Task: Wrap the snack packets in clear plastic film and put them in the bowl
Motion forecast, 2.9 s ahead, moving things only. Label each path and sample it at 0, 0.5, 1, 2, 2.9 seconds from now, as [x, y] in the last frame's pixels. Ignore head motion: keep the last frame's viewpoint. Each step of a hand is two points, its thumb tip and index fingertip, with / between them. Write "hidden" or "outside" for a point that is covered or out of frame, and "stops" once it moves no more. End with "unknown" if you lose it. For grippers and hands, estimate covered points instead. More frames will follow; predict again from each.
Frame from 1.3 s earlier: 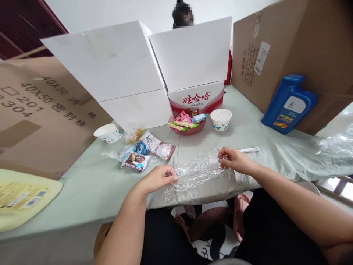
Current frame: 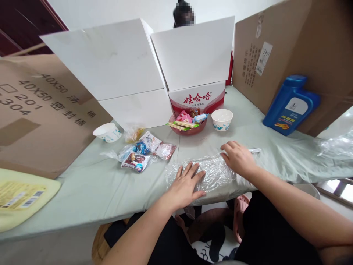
clear plastic film sheet: [206, 175] [203, 173] [201, 170] [198, 171] [226, 194]
left hand: [204, 193]/[204, 172] [194, 197]/[192, 170] [171, 184]/[172, 186] [172, 166]/[173, 162] [214, 203]/[223, 189]
right hand: [221, 156]/[219, 153] [223, 193]/[211, 165] [238, 180]/[235, 182] [222, 160]/[223, 159] [259, 206]/[227, 201]

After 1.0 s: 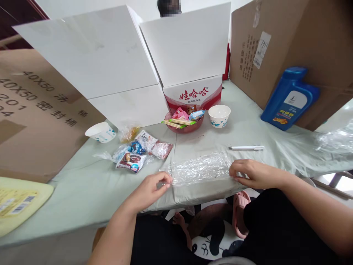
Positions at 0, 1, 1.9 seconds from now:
clear plastic film sheet: [199, 169] [196, 170] [224, 192]
left hand: [168, 184]/[169, 186] [169, 165]/[170, 162] [212, 202]/[222, 187]
right hand: [236, 178]/[234, 180] [220, 158]/[221, 156] [259, 208]/[226, 201]

